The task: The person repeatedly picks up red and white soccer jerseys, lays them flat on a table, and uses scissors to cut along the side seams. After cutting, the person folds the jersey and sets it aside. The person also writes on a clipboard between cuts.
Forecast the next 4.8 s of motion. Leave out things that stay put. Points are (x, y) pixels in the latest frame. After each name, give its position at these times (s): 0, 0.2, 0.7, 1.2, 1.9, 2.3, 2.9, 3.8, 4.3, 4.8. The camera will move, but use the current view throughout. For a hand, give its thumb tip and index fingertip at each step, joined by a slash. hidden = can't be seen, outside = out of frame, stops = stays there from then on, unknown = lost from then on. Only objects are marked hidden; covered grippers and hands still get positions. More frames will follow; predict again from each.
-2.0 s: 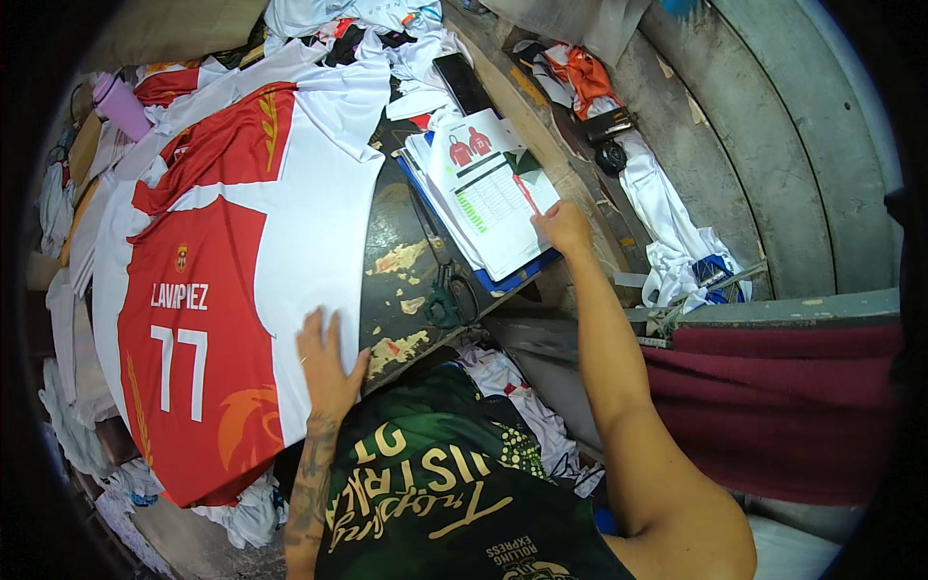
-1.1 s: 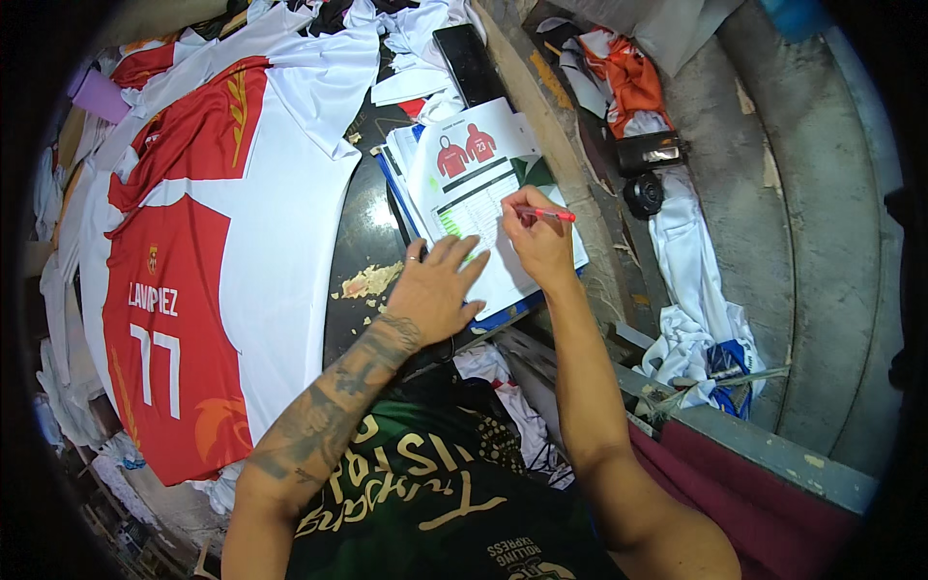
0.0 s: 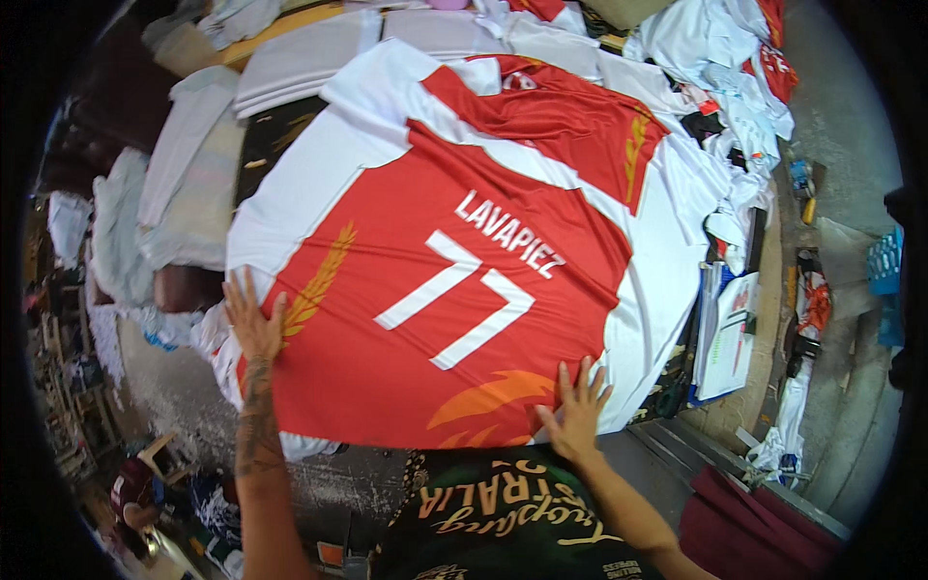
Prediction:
green-handled scissors: (668, 358) (668, 358) (668, 358) (677, 395) (540, 432) (513, 414) (423, 347) (273, 225) (570, 305) (702, 353)
red and white LAVAPIEZ 77 jersey fabric: (486, 246) (491, 234) (502, 228) (512, 268) (513, 287) (488, 244) (483, 215) (413, 178) (466, 218) (565, 258)
red and white GAMARA 13 jersey fabric: hidden hidden (316, 364) (337, 416) (367, 416) (337, 385) (310, 356) (271, 351) (344, 406) (272, 402)
left hand: (280, 294)/(245, 265) (292, 209)/(258, 186) (352, 301)/(329, 290) (512, 436)/(510, 427) (519, 445)/(516, 439) (521, 456)/(520, 445) (517, 448)/(518, 440) (296, 270)/(269, 269) (354, 287)/(320, 270) (353, 409)/(348, 393)
right hand: (543, 400)/(570, 357) (556, 341)/(587, 304) (644, 365)/(678, 347) (664, 417)/(666, 412) (554, 478)/(575, 466) (515, 453)/(540, 442) (430, 393)/(471, 387) (288, 249)/(333, 255) (556, 343)/(584, 348) (661, 366)/(682, 350)

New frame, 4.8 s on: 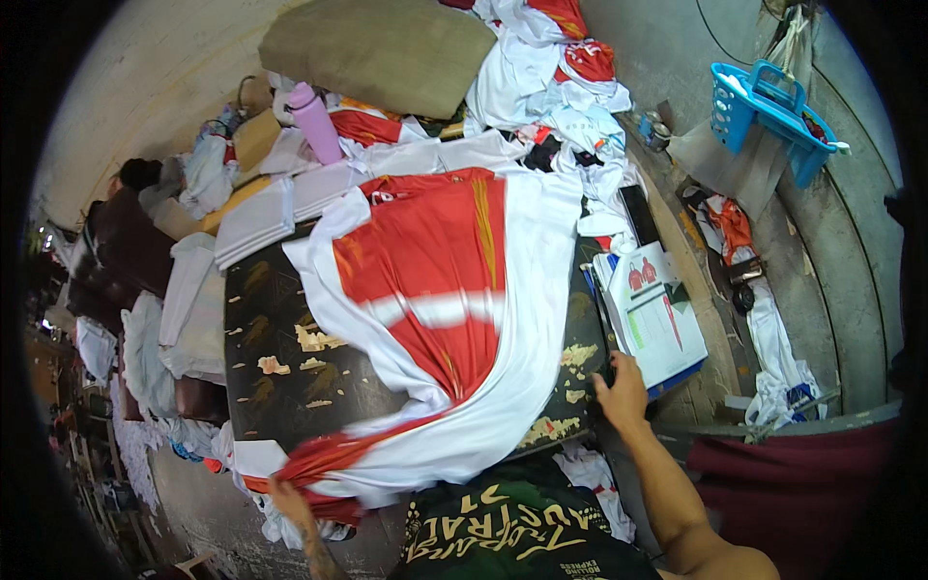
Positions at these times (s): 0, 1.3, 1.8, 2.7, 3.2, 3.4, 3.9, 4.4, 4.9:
red and white LAVAPIEZ 77 jersey fabric: (442, 312) (547, 21) stops
red and white GAMARA 13 jersey fabric: (261, 464) (336, 330) (281, 442) (195, 389) (362, 393) (360, 378) (361, 349) stops
left hand: (325, 470)/(323, 461) (399, 410)/(335, 399) (276, 496)/(263, 489) (185, 517)/(169, 510) (288, 493)/(260, 484) (273, 461)/(245, 456) (277, 325)/(248, 306) (289, 265)/(265, 246) (267, 438)/(239, 433)
right hand: (591, 374)/(609, 351) (519, 341)/(511, 297) (387, 324)/(396, 290) (716, 89)/(727, 70) (596, 357)/(585, 320) (496, 468)/(481, 426) (454, 345)/(458, 295) (482, 253)/(480, 210) (475, 432)/(475, 391)

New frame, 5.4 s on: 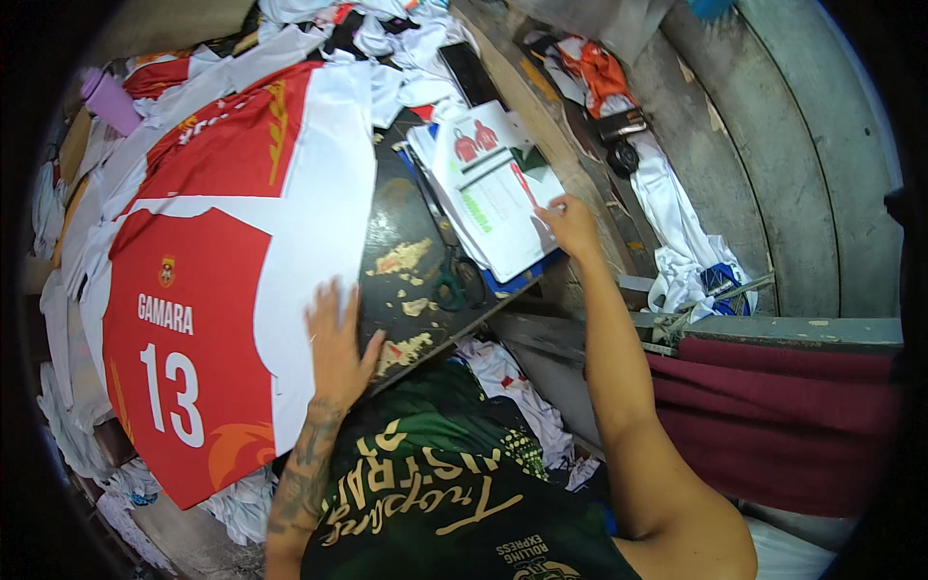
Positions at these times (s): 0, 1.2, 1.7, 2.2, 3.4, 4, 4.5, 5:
red pen: (523, 188) (522, 208) (534, 196) stops
green-handled scissors: (448, 254) (448, 254) hidden hidden (490, 321) (364, 406) (283, 403) (205, 386)
red and white GAMARA 13 jersey fabric: (203, 297) (203, 297) (204, 311) (206, 312) (193, 285) (224, 303) (208, 289) (201, 270)
red and white ADVINCULA 8 jersey fabric: hidden hidden hidden hidden (144, 511) (158, 472) (163, 440) (175, 424)
left hand: (372, 337)/(347, 292) (385, 236)/(382, 202) (163, 450)/(144, 456) (140, 373)/(114, 370) (333, 433)/(328, 428) (345, 429)/(342, 424) (349, 440)/(342, 427) (337, 439)/(343, 420)
right hand: (532, 210)/(548, 210) (513, 229)/(534, 239) (284, 386)/(262, 339) (336, 357)/(340, 306) (502, 365)/(506, 355) (404, 439)/(430, 416) (313, 438)/(346, 414) (236, 416)/(271, 396)

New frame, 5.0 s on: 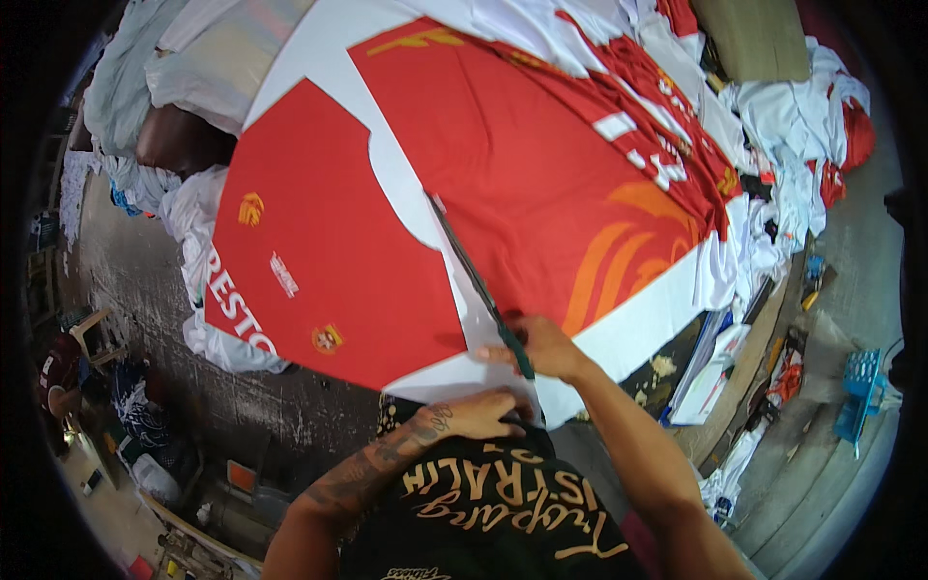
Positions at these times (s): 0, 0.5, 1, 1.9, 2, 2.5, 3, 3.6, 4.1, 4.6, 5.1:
green-handled scissors: (489, 304) (438, 209) (363, 83) (668, 374) (674, 381) stops
red and white GAMARA 13 jersey fabric: (551, 181) (545, 156) (530, 115) (595, 236) (568, 227) (507, 370) (869, 163) (852, 140) stops
red and white ADVINCULA 8 jersey fabric: (326, 246) (330, 256) (153, 96) (500, 546) (500, 546) (500, 546) (749, 450) (542, 312) (220, 356) (299, 10) (539, 293)
left hand: (521, 432)/(525, 416) (536, 421)/(534, 416) (343, 142)/(298, 112) (384, 364)/(394, 354) (316, 330)/(324, 320) (465, 355)/(495, 337) (752, 253)/(746, 238) (500, 381)/(471, 335) unknown
right hand: (475, 352)/(511, 358) (415, 251)/(463, 273) (345, 113)/(397, 142) (639, 388)/(658, 383) (642, 378)/(669, 370) (583, 392)/(607, 348) (857, 193)/(874, 198) (525, 361)/(523, 337) unknown

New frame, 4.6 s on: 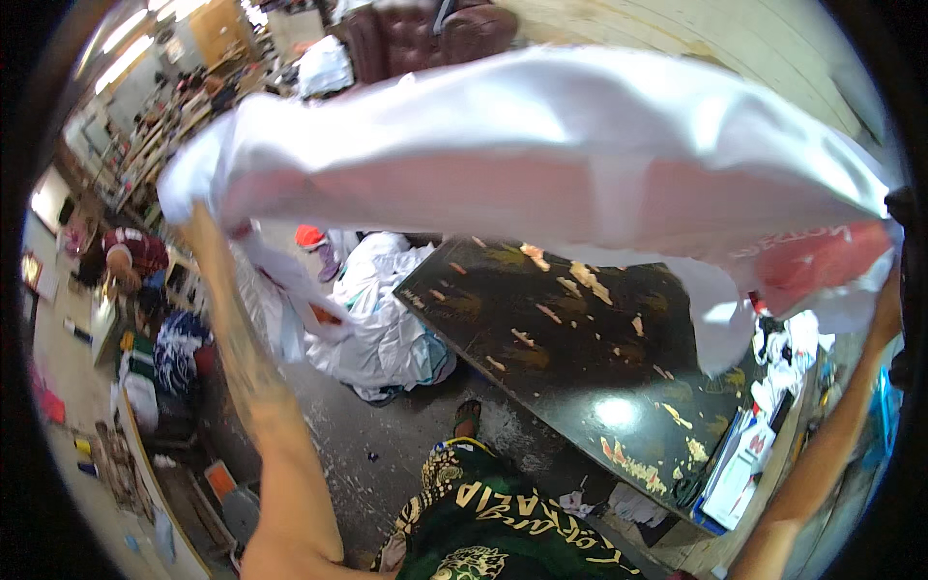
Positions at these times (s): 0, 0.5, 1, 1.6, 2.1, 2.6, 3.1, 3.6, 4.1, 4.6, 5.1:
red and white ADVINCULA 8 jersey fabric: (536, 167) (616, 342) (585, 332) (590, 312) (584, 312) (599, 334) (633, 330) (633, 330) (633, 330) (633, 330) (588, 327)
left hand: (219, 208)/(214, 196) (426, 350)/(421, 315) (557, 246)/(543, 220) (577, 213)/(555, 185) (441, 295)/(423, 264) (610, 433)/(628, 399) (682, 465)/(703, 447) (707, 482)/(727, 470) (709, 483)/(727, 470) (713, 476)/(726, 467) (499, 307)/(485, 277)

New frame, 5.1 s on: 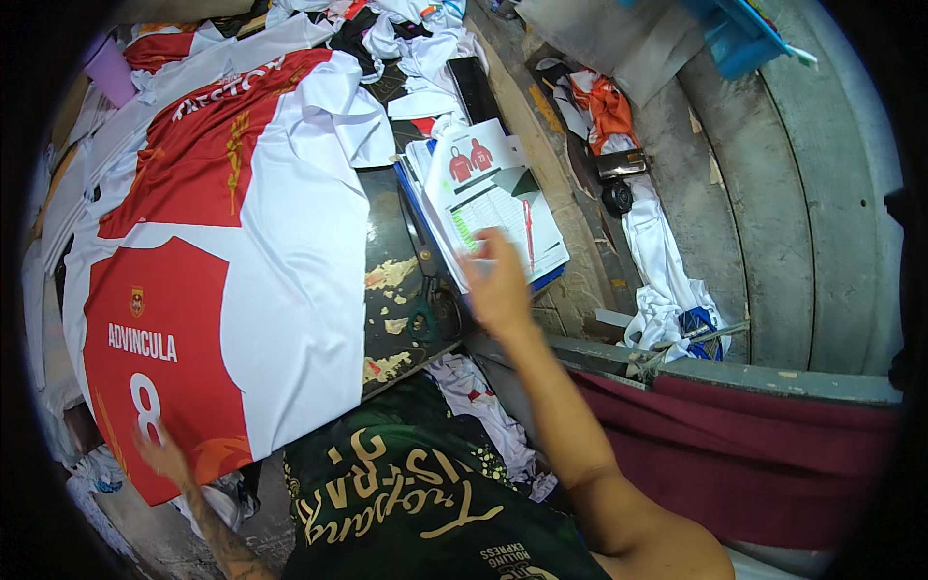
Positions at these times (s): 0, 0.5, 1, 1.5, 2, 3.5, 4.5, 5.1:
red and white ADVINCULA 8 jersey fabric: (218, 275) (206, 313) (192, 317) (143, 357) (110, 466) (230, 278) (222, 293) (213, 338)
left hand: (156, 414)/(133, 414) (137, 434)/(112, 428) (102, 307)/(81, 308) (233, 446)/(212, 429) (178, 571)/(167, 564) (265, 491)/(230, 482) (195, 339)/(158, 345) (149, 504)/(143, 510)
right hand: (456, 259)/(474, 249) (319, 402)/(317, 353) (280, 229)/(274, 183) (210, 389)/(205, 383) unknown

